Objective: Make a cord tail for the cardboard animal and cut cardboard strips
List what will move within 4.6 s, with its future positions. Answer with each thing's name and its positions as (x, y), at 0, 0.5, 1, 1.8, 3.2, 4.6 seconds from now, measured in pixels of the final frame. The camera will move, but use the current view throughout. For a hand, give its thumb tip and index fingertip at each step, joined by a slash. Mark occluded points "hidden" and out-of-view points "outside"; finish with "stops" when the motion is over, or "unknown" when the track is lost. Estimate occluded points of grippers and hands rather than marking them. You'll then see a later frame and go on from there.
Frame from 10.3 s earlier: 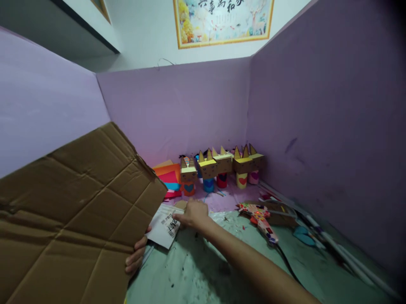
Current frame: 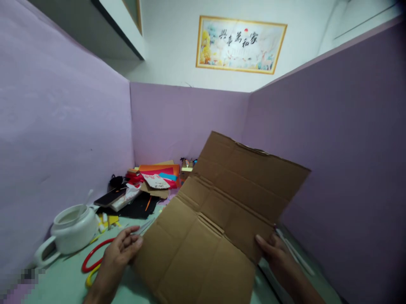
large creased cardboard sheet: (219, 220) (209, 224) (217, 236) (199, 270) (224, 262) (199, 275)
left hand: (145, 237)/(140, 229) (159, 251)/(158, 245) (142, 207)/(133, 194) (139, 269)/(152, 246) (197, 270)/(182, 245) (126, 275)/(132, 271)
right hand: (256, 234)/(251, 224) (250, 207)/(241, 202) (231, 190)/(223, 187) (193, 220)/(189, 216) outside unknown

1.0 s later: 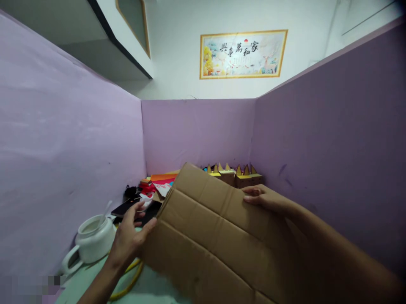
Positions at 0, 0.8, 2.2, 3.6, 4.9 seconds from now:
large creased cardboard sheet: (232, 249) (215, 287) (242, 278) (216, 293) (230, 273)
left hand: (156, 217)/(147, 204) (155, 281)/(166, 258) (213, 287)/(196, 258) (142, 287)/(148, 283) (169, 246)/(171, 253)
right hand: (243, 200)/(234, 196) (206, 232)/(202, 227) outside unknown

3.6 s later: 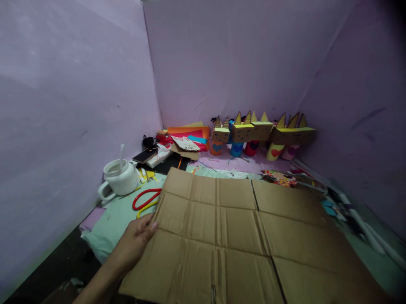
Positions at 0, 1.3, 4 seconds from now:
large creased cardboard sheet: (238, 236) (257, 225) (253, 206)
left hand: (164, 222)/(169, 218) (189, 192)/(190, 198) unknown

